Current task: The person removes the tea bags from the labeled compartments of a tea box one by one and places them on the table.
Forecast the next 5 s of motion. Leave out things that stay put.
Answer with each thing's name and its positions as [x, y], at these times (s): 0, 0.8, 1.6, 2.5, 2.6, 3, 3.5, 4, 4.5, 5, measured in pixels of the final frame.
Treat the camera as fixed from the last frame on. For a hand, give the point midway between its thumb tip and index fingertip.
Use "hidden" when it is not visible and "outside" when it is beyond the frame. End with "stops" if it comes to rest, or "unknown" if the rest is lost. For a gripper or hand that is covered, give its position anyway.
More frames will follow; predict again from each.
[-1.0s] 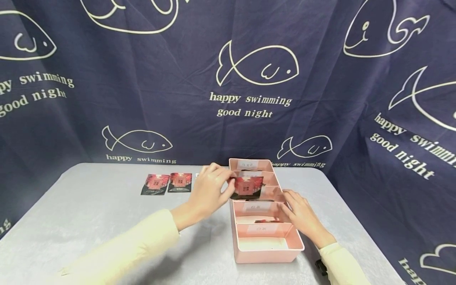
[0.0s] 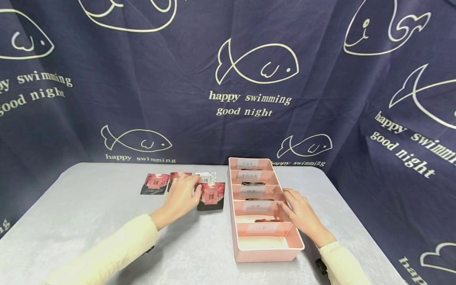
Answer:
left hand: [204, 186] [201, 192] [202, 193] [225, 192] [229, 195] [246, 207] [258, 219] [260, 222] [261, 221] [260, 213]

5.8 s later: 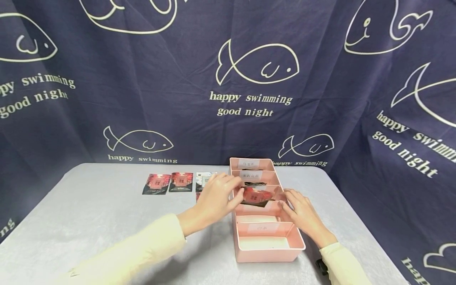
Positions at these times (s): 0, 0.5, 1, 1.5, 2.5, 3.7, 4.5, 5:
red and black tea bag: [256, 196] [237, 186] [211, 187] [190, 194] [182, 202] stops
left hand: [246, 189] [225, 180] [200, 182] [180, 187] [171, 194] [182, 185] [224, 195] [245, 197]

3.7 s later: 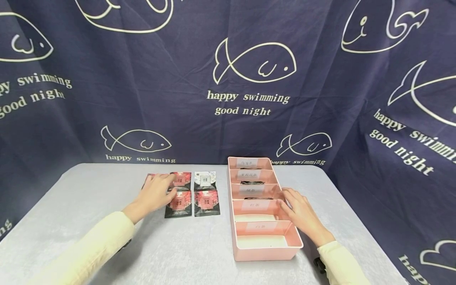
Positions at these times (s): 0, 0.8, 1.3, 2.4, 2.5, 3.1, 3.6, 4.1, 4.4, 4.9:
green and black tea bag: hidden hidden hidden [254, 197] [254, 198] [254, 196] [253, 192] [250, 186] [244, 182] [222, 178]
left hand: [179, 184] [222, 194] [243, 196] [249, 201] [249, 201] [247, 196] [245, 188] [242, 178] [235, 173] [212, 170]

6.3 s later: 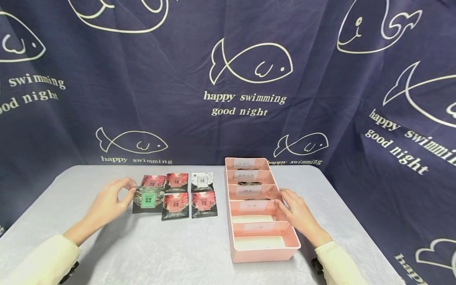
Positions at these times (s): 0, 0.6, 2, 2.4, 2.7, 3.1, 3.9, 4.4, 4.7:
green and black tea bag: [148, 199] [142, 205] [142, 209] stops
left hand: [138, 190] [131, 194] [138, 191] [160, 189] [176, 190] [199, 194] [240, 198] [250, 201] [251, 200]

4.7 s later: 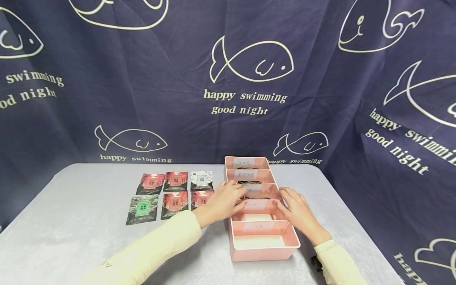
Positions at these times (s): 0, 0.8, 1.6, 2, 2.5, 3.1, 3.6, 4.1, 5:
green and black tea bag: [255, 198] [256, 196] [246, 186] [229, 179] [209, 191] [207, 220] [208, 233] stops
left hand: [251, 200] [250, 194] [239, 178] [221, 171] [201, 184] [200, 211] [200, 223] [199, 220] [208, 204]

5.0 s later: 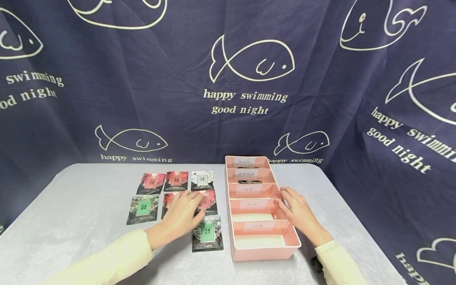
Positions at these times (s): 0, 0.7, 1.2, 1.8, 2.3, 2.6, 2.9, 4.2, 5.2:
left hand: [208, 204] [229, 188] [242, 180] [245, 183] [244, 183] [244, 183] [243, 182] [245, 183] [246, 172]

